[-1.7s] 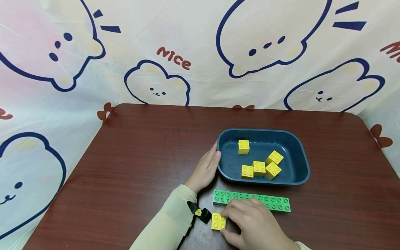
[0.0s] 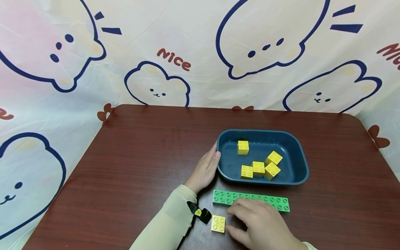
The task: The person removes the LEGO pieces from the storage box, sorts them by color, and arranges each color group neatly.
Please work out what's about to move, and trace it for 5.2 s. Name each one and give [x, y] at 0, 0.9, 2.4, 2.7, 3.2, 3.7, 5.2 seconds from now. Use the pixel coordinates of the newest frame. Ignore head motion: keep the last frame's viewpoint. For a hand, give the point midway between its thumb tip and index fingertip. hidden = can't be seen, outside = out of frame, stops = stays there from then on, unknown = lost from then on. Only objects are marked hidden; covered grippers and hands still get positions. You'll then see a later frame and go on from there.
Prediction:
right hand: [222, 223] [247, 189] [245, 171] [244, 172] [244, 172] [244, 170] [244, 178]

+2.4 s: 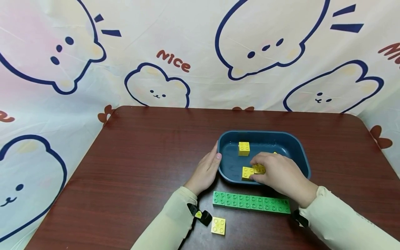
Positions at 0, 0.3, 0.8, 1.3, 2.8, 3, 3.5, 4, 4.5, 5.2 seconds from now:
yellow LEGO brick: [248, 173] [248, 173] [247, 172] [247, 170] [246, 177] [245, 183] [241, 199] [237, 212] [233, 223] [232, 227]
right hand: [245, 172] [244, 174] [244, 173] [244, 171] [244, 180] [242, 186] [238, 203] [233, 217] [230, 228] [228, 232]

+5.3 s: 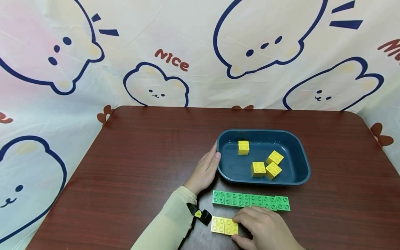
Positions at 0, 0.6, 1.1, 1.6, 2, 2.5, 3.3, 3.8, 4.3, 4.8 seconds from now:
right hand: [228, 231] [229, 227] [234, 215] [243, 198] [250, 186] [256, 174] [258, 171] stops

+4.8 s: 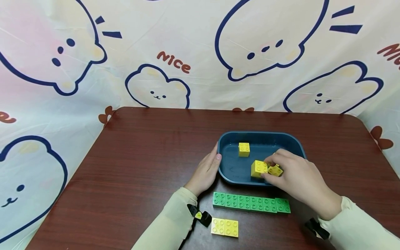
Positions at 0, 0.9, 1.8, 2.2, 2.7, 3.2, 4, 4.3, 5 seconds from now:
yellow LEGO brick: [259, 169] [259, 182] [252, 215] [248, 226] [247, 229] stops
right hand: [258, 171] [260, 187] [250, 221] [247, 232] [243, 236] [242, 237] [263, 198] [268, 187] [272, 175]

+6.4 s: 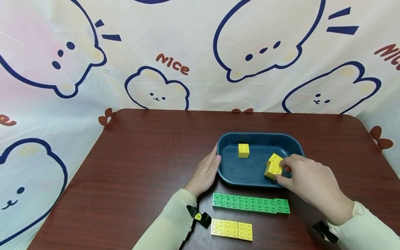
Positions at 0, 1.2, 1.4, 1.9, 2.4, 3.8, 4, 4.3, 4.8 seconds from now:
yellow LEGO brick: [273, 171] [271, 191] [270, 198] [269, 214] [264, 226] [260, 234] stops
right hand: [274, 174] [273, 198] [272, 205] [268, 221] [263, 235] [265, 216] [273, 204] [274, 189] [273, 175]

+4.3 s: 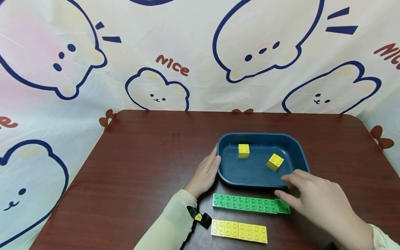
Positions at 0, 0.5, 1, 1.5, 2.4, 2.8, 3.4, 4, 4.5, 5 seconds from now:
yellow LEGO brick: [275, 162] [275, 162] [274, 162] [275, 162] [274, 164] [272, 166] [273, 175] [276, 183] [279, 200] [280, 218]
right hand: [274, 189] [273, 175] [276, 168] [275, 166] [274, 167] [272, 170] [274, 179] [277, 190] [279, 206] [279, 224]

